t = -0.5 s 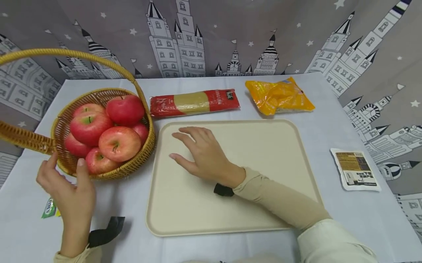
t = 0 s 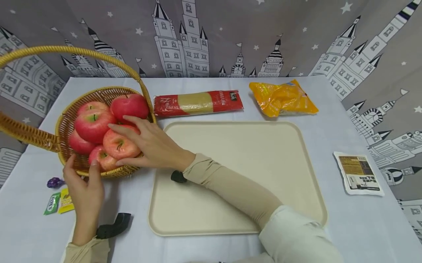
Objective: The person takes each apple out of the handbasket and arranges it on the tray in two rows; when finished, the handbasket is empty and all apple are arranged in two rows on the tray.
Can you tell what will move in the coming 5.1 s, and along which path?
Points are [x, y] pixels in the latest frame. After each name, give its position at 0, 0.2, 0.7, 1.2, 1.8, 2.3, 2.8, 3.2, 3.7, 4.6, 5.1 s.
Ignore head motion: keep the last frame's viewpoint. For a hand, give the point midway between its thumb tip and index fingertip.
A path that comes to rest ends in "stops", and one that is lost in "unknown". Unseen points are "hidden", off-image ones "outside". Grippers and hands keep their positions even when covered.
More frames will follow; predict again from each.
red apple: [121, 142] [119, 142] [133, 139] [173, 133] [168, 130] stops
red apple: [129, 107] [129, 107] [129, 107] [129, 107] [129, 107] [125, 110] [124, 110] [129, 113] [172, 126] [210, 128] [203, 125]
right hand: [109, 146] [98, 149] [116, 143] [157, 133] [149, 126] [108, 112] [109, 101] [114, 112] [168, 128] [203, 132] [165, 117]

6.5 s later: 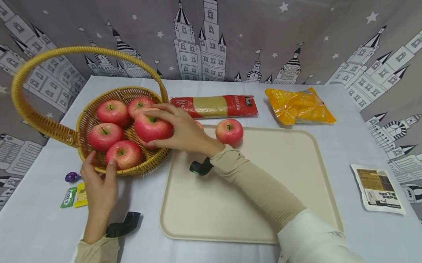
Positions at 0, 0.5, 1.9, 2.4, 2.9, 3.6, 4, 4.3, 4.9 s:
red apple: [153, 126] [262, 119] [269, 135] stops
red apple: [149, 143] [149, 143] [149, 143] [146, 134] [148, 135] [158, 131] [230, 116] [283, 115] [309, 140]
right hand: [142, 128] [247, 120] [170, 151] [125, 136] [131, 131] [143, 131] [213, 113] [267, 109] [296, 135]

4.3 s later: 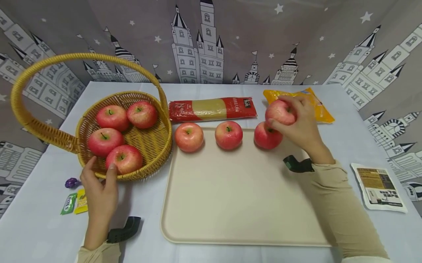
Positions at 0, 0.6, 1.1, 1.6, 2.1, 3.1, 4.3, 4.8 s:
red apple: [281, 115] [308, 140] stops
red apple: [125, 160] [125, 160] [125, 160] [125, 160] [125, 160] [125, 157] [180, 205] [180, 203]
right hand: [265, 110] [295, 135] [293, 132] [240, 129] [156, 141] [106, 156] [169, 211] [160, 200]

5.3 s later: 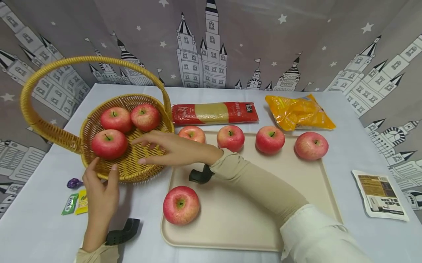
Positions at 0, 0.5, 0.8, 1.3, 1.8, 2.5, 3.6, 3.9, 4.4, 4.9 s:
red apple: [109, 144] [109, 144] [110, 144] [111, 152] [113, 157] [119, 162] [221, 187] [227, 202] [224, 206] [224, 206]
right hand: [129, 153] [102, 121] [103, 139] [107, 149] [108, 154] [108, 161] [208, 184] [215, 203] [218, 208] [231, 179]

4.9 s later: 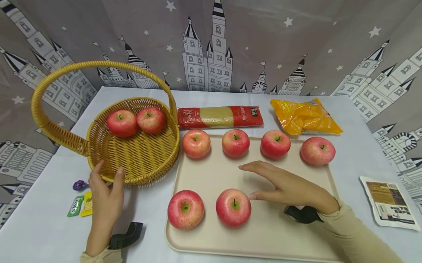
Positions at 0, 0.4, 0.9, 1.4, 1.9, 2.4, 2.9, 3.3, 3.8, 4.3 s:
red apple: [151, 121] [151, 121] [151, 121] [148, 122] [145, 133] [144, 139] [149, 138] [179, 144] [272, 175] [293, 210]
right hand: [236, 183] [202, 153] [138, 120] [128, 105] [131, 125] [129, 130] [130, 129] [166, 138] [260, 174] [281, 211]

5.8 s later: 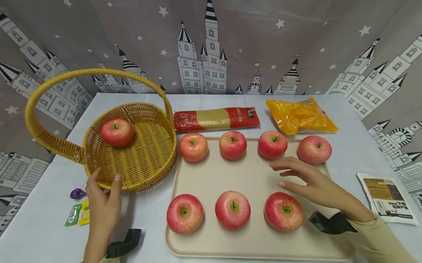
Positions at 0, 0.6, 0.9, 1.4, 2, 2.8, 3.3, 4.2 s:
red apple: [117, 133] [117, 133] [117, 133] [117, 133] [109, 143] [134, 169] [171, 148] [335, 207]
right hand: [266, 175] [193, 141] [148, 130] [118, 112] [108, 133] [116, 167] [156, 147] [324, 203]

